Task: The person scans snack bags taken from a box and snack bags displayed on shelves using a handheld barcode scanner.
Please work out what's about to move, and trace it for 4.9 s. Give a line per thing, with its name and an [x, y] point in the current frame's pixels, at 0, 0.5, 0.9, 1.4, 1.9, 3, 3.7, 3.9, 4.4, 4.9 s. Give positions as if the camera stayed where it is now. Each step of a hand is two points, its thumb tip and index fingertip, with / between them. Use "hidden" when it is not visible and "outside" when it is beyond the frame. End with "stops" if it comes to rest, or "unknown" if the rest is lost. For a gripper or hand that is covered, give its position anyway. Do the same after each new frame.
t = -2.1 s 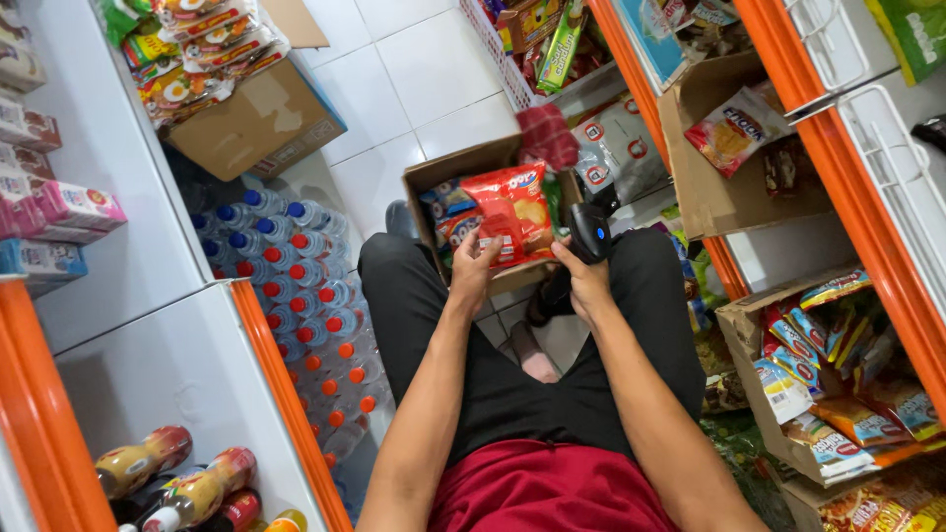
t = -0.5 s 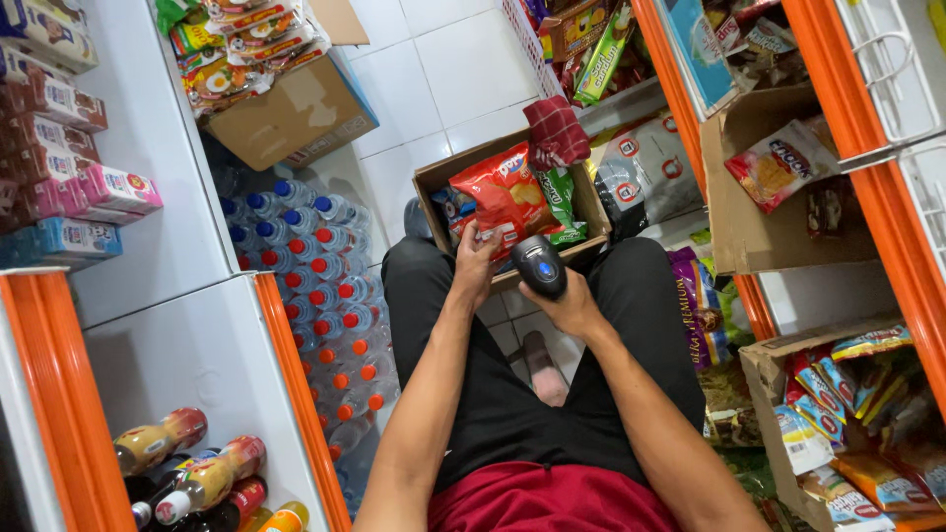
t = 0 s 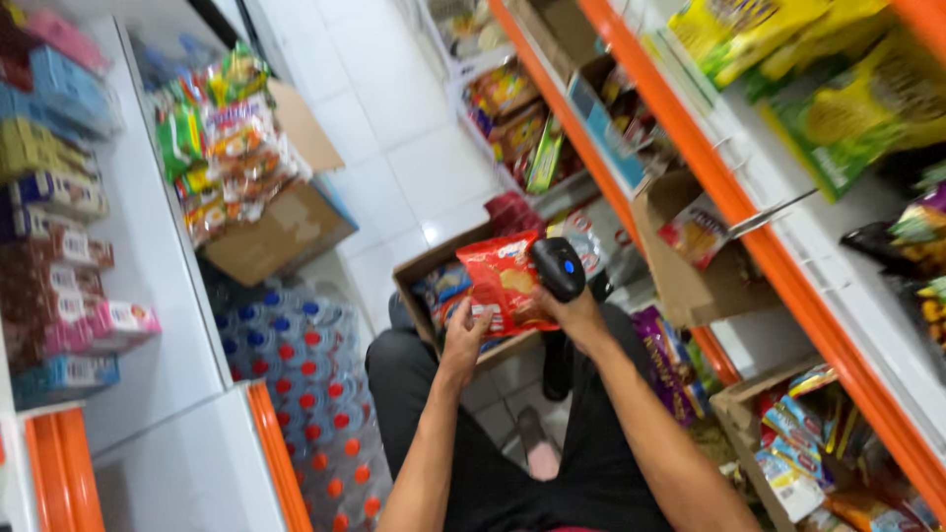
black handheld barcode scanner: [559, 269] [593, 198] [561, 245] [585, 169] outside outside outside outside outside [533, 163]
red Oops chips bag: [506, 284] [533, 176] [501, 240] [519, 135] outside outside outside outside outside hidden
left hand: [492, 312]/[489, 296] [536, 228]/[510, 189] [483, 269]/[486, 253] [480, 173]/[480, 151] outside outside outside outside outside [516, 185]/[508, 160]
right hand: [536, 290]/[544, 278] [556, 218]/[562, 201] [535, 271]/[539, 251] [557, 204]/[565, 165] outside outside outside outside outside [514, 188]/[515, 178]

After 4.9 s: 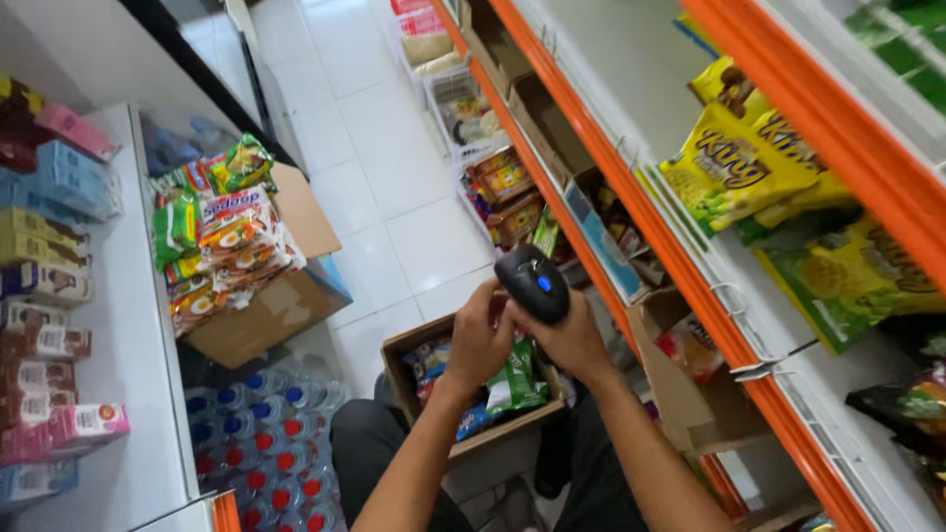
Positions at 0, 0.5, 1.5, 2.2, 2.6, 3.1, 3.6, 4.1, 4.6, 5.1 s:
black handheld barcode scanner: [532, 284] [500, 378] [518, 378] [531, 406] [544, 421] [537, 418] [519, 432] [550, 424] [553, 432] [566, 418]
red Oops chips bag: [429, 390] [429, 390] [466, 387] [463, 430] [479, 446] [468, 447] [470, 447] [469, 432] [467, 437] [471, 441]
left hand: [514, 303]/[508, 277] [459, 401]/[451, 388] [455, 391]/[462, 383] [461, 438]/[461, 420] [467, 447]/[474, 436] [456, 445]/[466, 435] [486, 469]/[456, 414] [449, 430]/[466, 410] [454, 422]/[466, 419] [496, 476]/[470, 421]
right hand: [512, 309]/[514, 295] [484, 395]/[483, 389] [504, 393]/[510, 386] [503, 436]/[515, 412] [514, 453]/[521, 430] [510, 445]/[517, 426] [492, 453]/[503, 433] [521, 444]/[530, 426] [518, 452]/[528, 442] [532, 437]/[537, 420]

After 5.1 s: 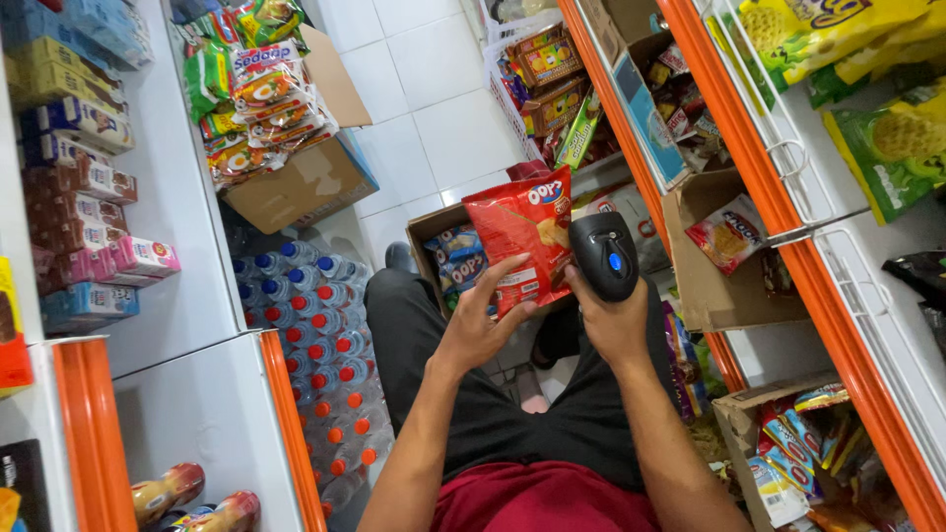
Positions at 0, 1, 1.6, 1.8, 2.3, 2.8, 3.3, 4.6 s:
black handheld barcode scanner: [603, 256] [551, 293] [556, 279] [553, 279] [557, 266] [644, 186] [594, 198] outside
red Oops chips bag: [522, 239] [494, 201] [501, 180] [506, 172] [508, 166] [540, 191] [564, 148] outside
left hand: [529, 303]/[510, 249] [519, 267]/[490, 214] [528, 252]/[504, 196] [535, 246]/[509, 189] [534, 242]/[511, 184] [550, 260]/[525, 205] [550, 200]/[528, 159] outside
right hand: [568, 271]/[574, 259] [531, 319]/[540, 293] [541, 312]/[552, 287] [533, 309]/[544, 284] [537, 296]/[547, 274] [609, 207]/[612, 190] [561, 231]/[569, 203] outside

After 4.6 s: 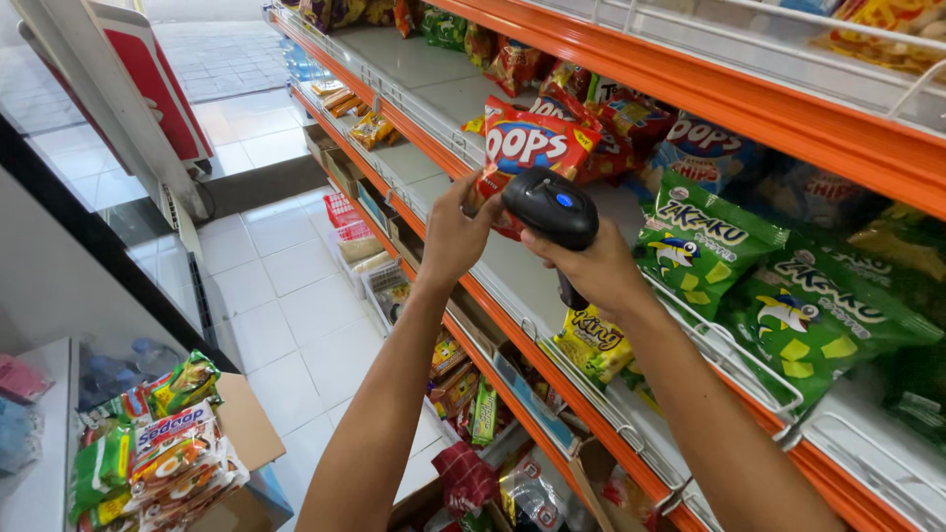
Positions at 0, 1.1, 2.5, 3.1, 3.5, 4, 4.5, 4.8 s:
black handheld barcode scanner: [550, 208] [554, 163] [558, 163] [478, 400] outside outside outside [430, 523]
red Oops chips bag: [528, 157] [555, 114] [533, 125] hidden hidden hidden hidden hidden
left hand: [500, 195]/[487, 168] [512, 151]/[506, 133] [514, 156]/[491, 126] [407, 470]/[414, 451] outside outside outside outside
right hand: [524, 243]/[531, 236] [532, 181]/[533, 173] [534, 179]/[540, 174] [453, 426]/[457, 399] outside outside outside outside

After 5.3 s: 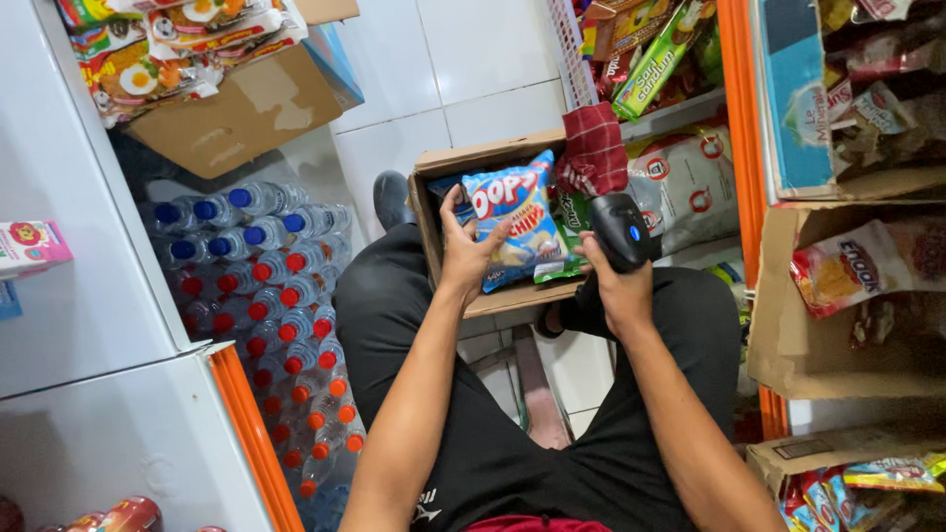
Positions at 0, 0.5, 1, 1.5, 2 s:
black handheld barcode scanner: [619, 232] [615, 228] [586, 229] [625, 222] [602, 226]
blue Oops chips bag: [511, 220] [546, 239] [533, 234] [549, 214] [512, 183]
left hand: [506, 219]/[462, 187] [517, 230]/[522, 235] [556, 256]/[548, 236] [534, 234]/[490, 184] [537, 238]/[506, 183]
right hand: [587, 244]/[588, 232] [569, 250]/[579, 223] [560, 248]/[557, 239] [584, 236]/[596, 232] [582, 239]/[584, 235]

